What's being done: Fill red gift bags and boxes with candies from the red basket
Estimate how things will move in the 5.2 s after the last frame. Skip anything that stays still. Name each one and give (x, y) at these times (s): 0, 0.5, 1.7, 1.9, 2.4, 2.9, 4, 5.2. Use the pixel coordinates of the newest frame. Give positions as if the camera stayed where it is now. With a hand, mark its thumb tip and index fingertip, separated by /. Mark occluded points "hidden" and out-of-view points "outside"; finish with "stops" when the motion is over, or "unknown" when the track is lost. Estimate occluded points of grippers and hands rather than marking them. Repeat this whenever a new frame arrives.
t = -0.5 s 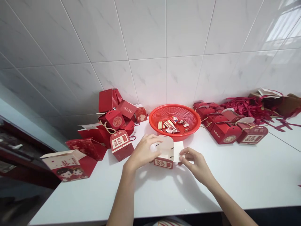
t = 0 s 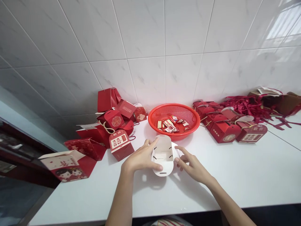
red gift box with cream label and rope handle: (163, 157) (162, 158) (172, 155) stops
left hand: (161, 170)/(159, 137) (162, 169)/(159, 143) (170, 135)/(173, 133) (169, 136)/(172, 135) (171, 130)/(174, 132) (174, 124)/(178, 122) unknown
right hand: (175, 158)/(173, 149) (168, 165)/(169, 145) (176, 121)/(175, 122) (177, 130)/(174, 127) (178, 133)/(173, 126) (176, 125)/(176, 126) (180, 121)/(179, 119) (181, 119)/(182, 119)

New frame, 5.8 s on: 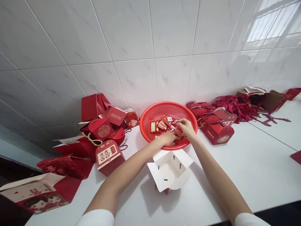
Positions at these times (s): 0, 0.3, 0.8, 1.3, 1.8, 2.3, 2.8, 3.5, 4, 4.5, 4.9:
left hand: (174, 143)/(180, 142) (169, 143)/(172, 140) (168, 126)/(171, 122) (171, 131)/(177, 130) (163, 143)/(168, 141) (161, 128)/(168, 124) (168, 145)/(172, 144) (164, 134)/(164, 128) (167, 141)/(171, 131) (165, 133)/(168, 129) (162, 136)/(166, 134)
right hand: (176, 123)/(178, 124) (176, 124)/(177, 123) (175, 123)/(177, 123) (174, 124)/(178, 121) (175, 123)/(178, 121) (173, 124)/(176, 123) (174, 124)/(176, 122) (176, 122)/(179, 120) (179, 119)/(182, 118) (181, 118)/(183, 118) (178, 118)/(181, 118)

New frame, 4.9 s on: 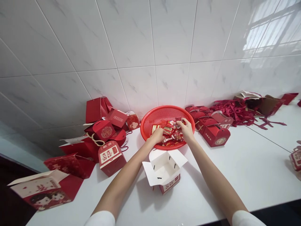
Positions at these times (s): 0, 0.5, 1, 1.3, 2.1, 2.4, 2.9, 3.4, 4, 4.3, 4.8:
dark red candy packet: (179, 124) (169, 153) (170, 173) stops
bright red printed candy packets: hidden hidden hidden hidden hidden hidden (165, 125) (159, 130) (151, 133) (151, 135) (153, 140)
right hand: (176, 121)/(179, 121) (162, 151)/(164, 152) (170, 133)/(169, 132) (170, 138)/(168, 134) (170, 143)/(169, 137) (170, 140)/(168, 132) (169, 124)/(167, 122) (164, 131)/(158, 130) (158, 135)/(156, 130) (154, 135)/(156, 134) (155, 137)/(156, 136)

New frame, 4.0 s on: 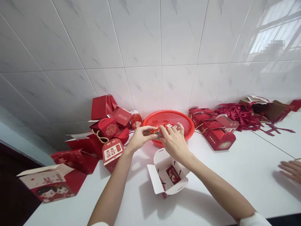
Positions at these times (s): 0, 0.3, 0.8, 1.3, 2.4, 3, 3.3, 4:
bright red printed candy packets: (156, 133) (156, 135) (158, 140) (158, 139) (156, 147) stops
left hand: (159, 137)/(157, 130) (158, 136)/(156, 130) (161, 133)/(157, 134) (162, 137)/(162, 134) (162, 133)/(159, 140) (161, 138)/(155, 144) (160, 151)/(160, 148) (158, 158)/(157, 152)
right hand: (163, 135)/(161, 130) (159, 135)/(160, 133) (160, 137)/(161, 136) (162, 137)/(163, 136) (166, 139)/(162, 141) (167, 139)/(165, 141) (167, 141)/(164, 145) (165, 141)/(165, 148)

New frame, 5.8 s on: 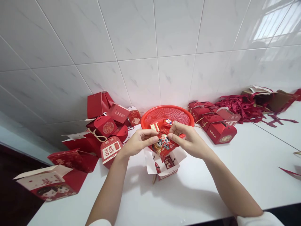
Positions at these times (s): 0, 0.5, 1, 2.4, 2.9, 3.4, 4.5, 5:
red gift box with cream label and rope handle: (165, 164) (165, 164) (165, 164) (166, 165) (166, 166) (166, 167) (197, 156) (216, 131)
bright red printed candy packets: (163, 145) (161, 148) (168, 151) (167, 163) hidden hidden hidden hidden
left hand: (160, 138)/(160, 138) (159, 138)/(158, 141) (157, 142)/(158, 144) (162, 161)/(164, 154) (160, 156)/(161, 155) (163, 153)/(166, 151) (169, 165)/(173, 159) (165, 165)/(169, 156)
right hand: (168, 134)/(173, 138) (166, 138)/(174, 141) (171, 141)/(176, 145) (182, 153)/(176, 148) (170, 179)/(170, 164) (170, 161)/(170, 158) (195, 157)/(198, 145) (214, 129)/(220, 123)

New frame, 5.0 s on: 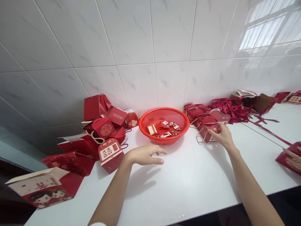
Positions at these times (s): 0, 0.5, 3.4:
gift bag with cartoon couple: (45, 188) (45, 188) (139, 167)
left hand: (163, 163)/(167, 154) (164, 149)/(167, 146) (139, 154)/(152, 149)
right hand: (208, 129)/(213, 123) (182, 138)/(181, 132) (172, 163)/(170, 159)

